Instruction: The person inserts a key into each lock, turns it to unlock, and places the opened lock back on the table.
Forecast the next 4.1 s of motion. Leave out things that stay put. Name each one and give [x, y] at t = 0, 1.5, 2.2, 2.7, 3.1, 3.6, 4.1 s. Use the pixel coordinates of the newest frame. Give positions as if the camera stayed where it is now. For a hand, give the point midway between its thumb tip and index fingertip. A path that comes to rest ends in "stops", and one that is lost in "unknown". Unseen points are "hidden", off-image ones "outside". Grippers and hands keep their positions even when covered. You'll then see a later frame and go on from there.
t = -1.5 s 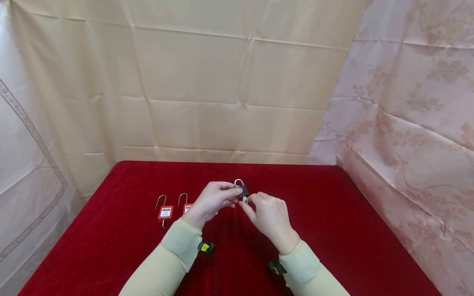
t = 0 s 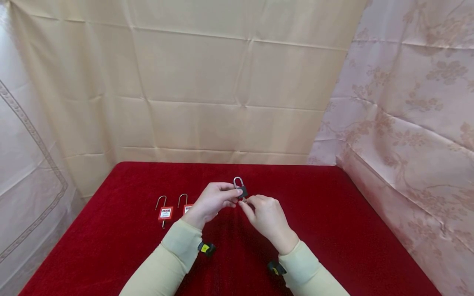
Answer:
black padlock: [242, 190] [244, 190] [253, 199] [257, 204] stops
small silver key on ring: [244, 199] [244, 202] [253, 211] [256, 216] stops
left hand: [242, 192] [243, 191] [252, 200] [256, 205] stops
right hand: [244, 204] [269, 182] [264, 186] [259, 192] stops

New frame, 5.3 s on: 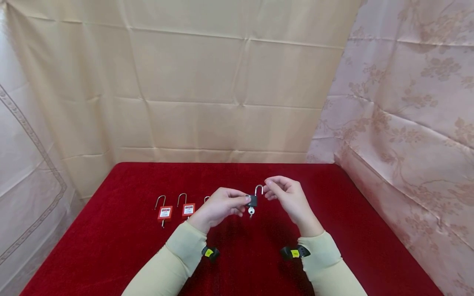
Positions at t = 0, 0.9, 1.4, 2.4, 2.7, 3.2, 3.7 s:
black padlock: [253, 200] [252, 199] [251, 196] [237, 194] [236, 198] [234, 202] [235, 202]
small silver key on ring: [251, 211] [251, 210] [250, 208] [236, 203] [235, 207] [235, 209] [234, 211]
left hand: [252, 200] [250, 199] [249, 197] [236, 195] [235, 199] [234, 202] [231, 202]
right hand: [265, 183] [263, 189] [264, 186] [256, 189] [253, 193] [252, 197] [253, 197]

